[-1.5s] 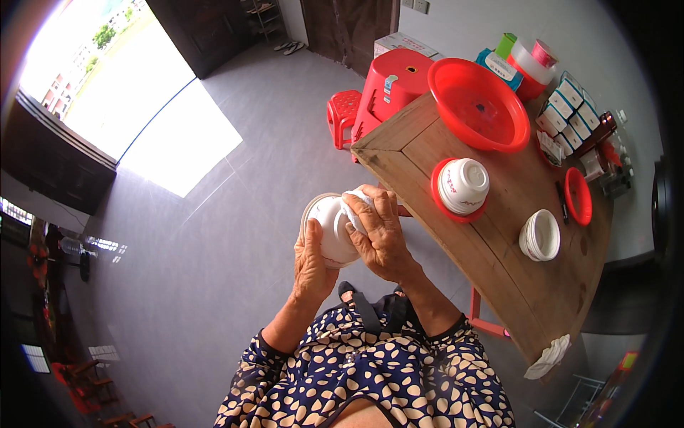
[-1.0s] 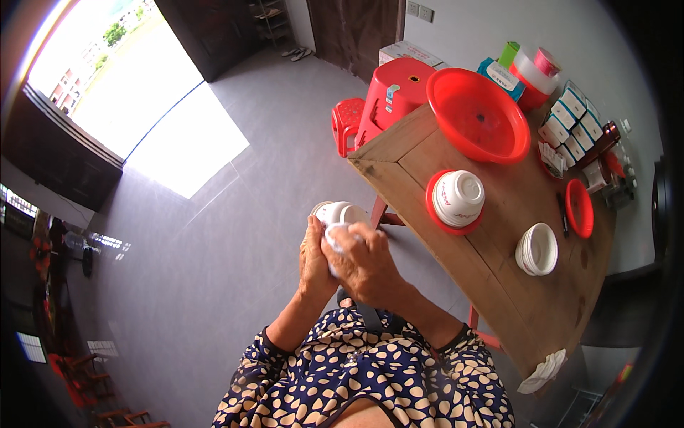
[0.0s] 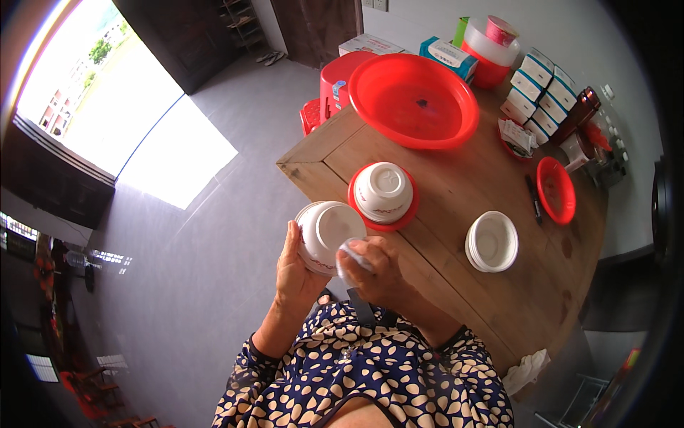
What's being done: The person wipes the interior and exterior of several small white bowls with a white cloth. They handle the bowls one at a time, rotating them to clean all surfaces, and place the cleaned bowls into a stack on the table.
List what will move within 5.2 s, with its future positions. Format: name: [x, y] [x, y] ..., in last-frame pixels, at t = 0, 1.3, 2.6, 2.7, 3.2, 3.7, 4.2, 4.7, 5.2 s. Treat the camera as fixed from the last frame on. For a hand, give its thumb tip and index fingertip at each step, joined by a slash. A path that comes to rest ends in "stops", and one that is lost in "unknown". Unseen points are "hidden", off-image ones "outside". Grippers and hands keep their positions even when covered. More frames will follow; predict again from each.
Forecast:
small white bowl with red lettering: [330, 235] [398, 189] [385, 187] stops
small white bowl with red lettering: [494, 241] [494, 241] [494, 241] [490, 242] [489, 243] [498, 239] [390, 242] [340, 240] [302, 244]
white cloth: [352, 259] [419, 273] [419, 273] [419, 273] [419, 273] [419, 273] [419, 273] [415, 250] [301, 276]
left hand: [287, 222]/[323, 211] [343, 198]/[342, 170] [440, 241]/[437, 241] [456, 239]/[449, 242] [466, 240]/[455, 242] [472, 234]/[462, 233] [378, 249]/[376, 222] [324, 250]/[322, 221] [289, 243]/[291, 221]
right hand: [349, 265]/[342, 253] [391, 222]/[432, 172] [519, 251]/[520, 254] [515, 249]/[516, 256] [507, 248]/[511, 258] [518, 247]/[520, 253] [439, 263]/[449, 247] [419, 262]/[416, 240] [300, 281]/[286, 260]

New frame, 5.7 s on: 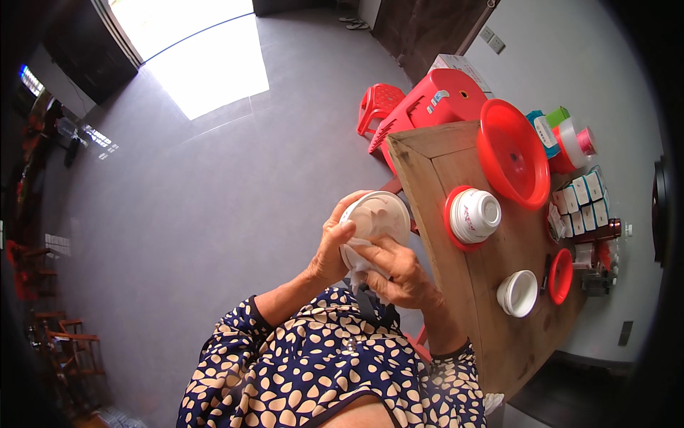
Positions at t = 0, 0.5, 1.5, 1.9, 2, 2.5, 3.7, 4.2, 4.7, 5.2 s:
small white bowl with red lettering: [375, 227] [378, 230] [373, 242] [377, 246] [377, 247] [386, 242] [379, 233] [378, 224] [379, 244] [371, 236]
white cloth: [360, 267] [363, 244] [378, 241] [368, 239] [364, 250] [382, 239] [367, 278] [376, 260] [400, 238] [355, 253]
left hand: [349, 219]/[369, 194] [348, 225]/[375, 206] [347, 229]/[374, 209] [350, 234]/[380, 215] [352, 238]/[382, 215] [369, 231]/[390, 207] [370, 232]/[385, 200] [365, 233]/[378, 188] [367, 211]/[394, 206] [358, 203]/[383, 200]
right hand: [360, 270]/[359, 238] [369, 269]/[349, 246] [375, 261]/[368, 235] [356, 266]/[353, 242] [359, 281]/[352, 260] [376, 261]/[376, 232] [352, 280]/[353, 254] [360, 267]/[368, 252] [388, 244]/[389, 225] [361, 270]/[354, 253]

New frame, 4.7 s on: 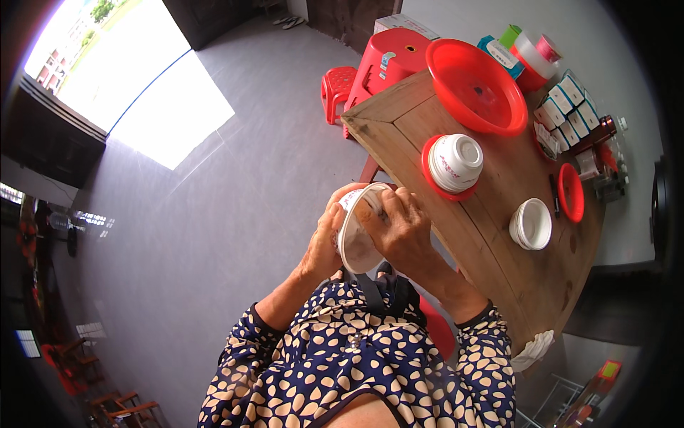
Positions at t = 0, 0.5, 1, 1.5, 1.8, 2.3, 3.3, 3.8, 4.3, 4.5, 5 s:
small white bowl with red lettering: [362, 226] [354, 220] [350, 216] [352, 215] [349, 221] [351, 218] [350, 218] [356, 226] [354, 227] [352, 222] [353, 214]
white cloth: [379, 213] [340, 243] [340, 229] [333, 241] [356, 219] [352, 210] [343, 214] [372, 203] [355, 190] [362, 194] [355, 213]
left hand: [334, 199]/[362, 184] [323, 194]/[350, 182] [313, 188]/[353, 186] [319, 191]/[346, 179] [325, 192]/[350, 186] [327, 194]/[350, 184] [315, 193]/[355, 190] [323, 197]/[361, 196] [321, 193]/[362, 190] [315, 193]/[354, 190] [317, 199]/[339, 182]
right hand: [370, 222]/[362, 204] [352, 258]/[338, 243] [349, 227]/[341, 209] [343, 255]/[331, 235] [363, 234]/[351, 222] [348, 235]/[343, 226] [347, 238]/[341, 226] [375, 222]/[366, 215] [354, 213]/[356, 201] [363, 216]/[361, 207] [345, 205]/[346, 188]

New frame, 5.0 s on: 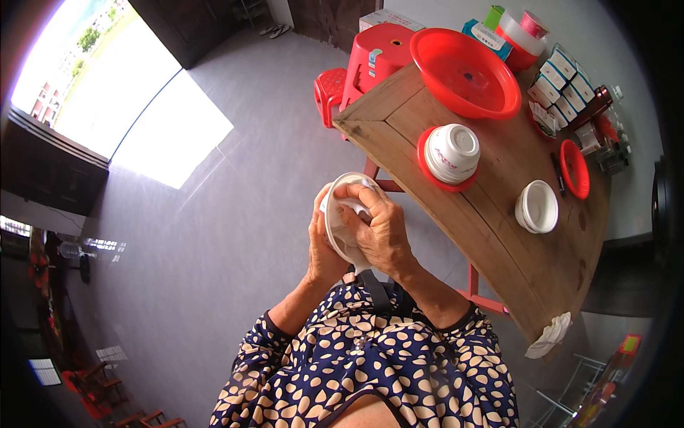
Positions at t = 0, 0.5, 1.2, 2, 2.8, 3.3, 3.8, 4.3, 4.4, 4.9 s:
small white bowl with red lettering: [353, 217] [350, 220] [348, 214] [352, 222] [350, 221] [353, 229] [357, 229] [361, 211] [363, 207] [371, 191]
white cloth: [353, 217] [347, 231] [333, 242] [346, 214] [338, 227] [360, 208] [355, 245] [378, 232] [379, 230] [369, 216]
left hand: [314, 206]/[336, 187] [295, 208]/[340, 193] [293, 211]/[333, 194] [303, 202]/[341, 191] [300, 204]/[339, 190] [314, 201]/[352, 193] [327, 206]/[348, 193] [359, 245]/[357, 204] [364, 247]/[367, 218] [361, 221]/[363, 222]
right hand: [342, 210]/[341, 193] [340, 246]/[328, 233] [326, 268]/[322, 255] [353, 240]/[338, 219] [342, 250]/[319, 221] [365, 230]/[352, 214] [362, 267]/[351, 251] [385, 248]/[372, 238] [385, 240]/[373, 229] [366, 226]/[366, 205]

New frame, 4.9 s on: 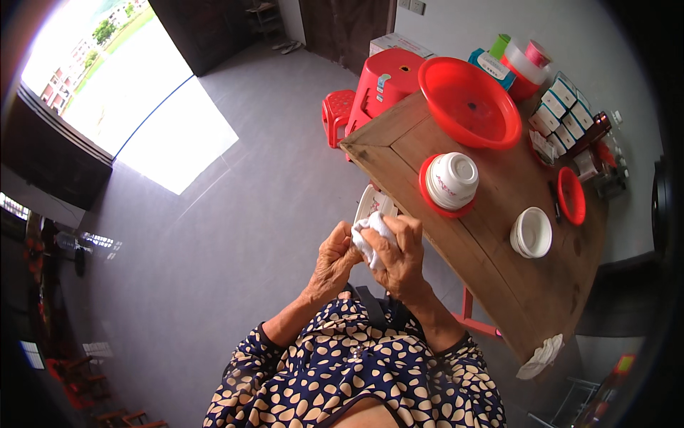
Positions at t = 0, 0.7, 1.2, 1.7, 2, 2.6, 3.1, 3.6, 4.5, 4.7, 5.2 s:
small white bowl with red lettering: [374, 212] [370, 218] [370, 234] [358, 227] [360, 233] [372, 244] [371, 245] [373, 239] [384, 245] [387, 242] [368, 247]
white cloth: [371, 235] [353, 247] [387, 217] [370, 224] [371, 229] [384, 220] [377, 223] [366, 249] [390, 231] [404, 220] [366, 228]
left hand: [363, 239]/[364, 241] [353, 247]/[357, 243] [355, 247]/[365, 239] [346, 242]/[362, 232] [353, 248]/[366, 236] [369, 267]/[379, 253] [367, 271]/[377, 255] [376, 268]/[383, 258] [385, 261]/[393, 254] [384, 263]/[392, 254] [373, 261]/[377, 250]
right hand: [367, 245]/[369, 225] [352, 261]/[351, 240] [381, 211]/[382, 201] [373, 242]/[370, 218] [373, 248]/[367, 225] [380, 236]/[378, 214] [375, 240]/[371, 219] [370, 259]/[364, 244] [385, 236]/[385, 221] [399, 212]/[396, 207] [367, 243]/[363, 224]

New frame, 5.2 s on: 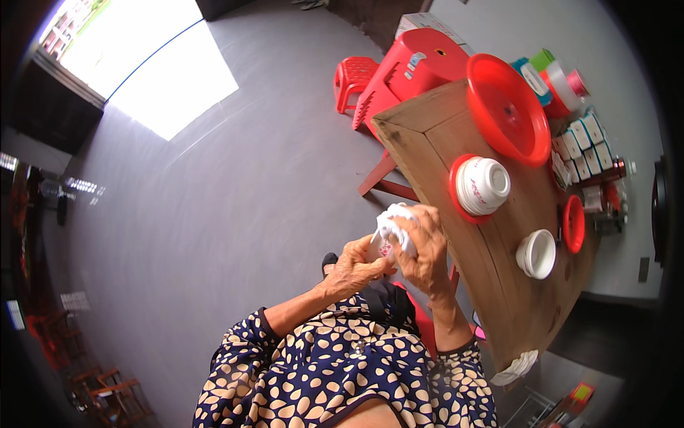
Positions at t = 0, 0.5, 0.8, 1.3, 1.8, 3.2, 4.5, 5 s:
small white bowl with red lettering: [388, 242] [384, 223] [386, 218] [386, 220] [384, 216] [394, 240] [379, 226] [379, 229]
white cloth: [394, 225] [421, 220] [420, 210] [409, 211] [395, 234] [413, 208] [381, 231] [403, 200]
left hand: [393, 259]/[396, 245] [370, 236]/[377, 213] [378, 231]/[383, 211] [379, 234]/[384, 211] [365, 217]/[374, 201] [382, 253]/[388, 226] [358, 211]/[382, 214] [351, 205]/[374, 203]
right hand: [392, 240]/[394, 220] [422, 224]/[424, 206] [413, 230]/[423, 200] [398, 231]/[411, 197] [388, 250]/[399, 224] [420, 216]/[408, 204] [374, 247]/[372, 230] [415, 207]/[404, 196]

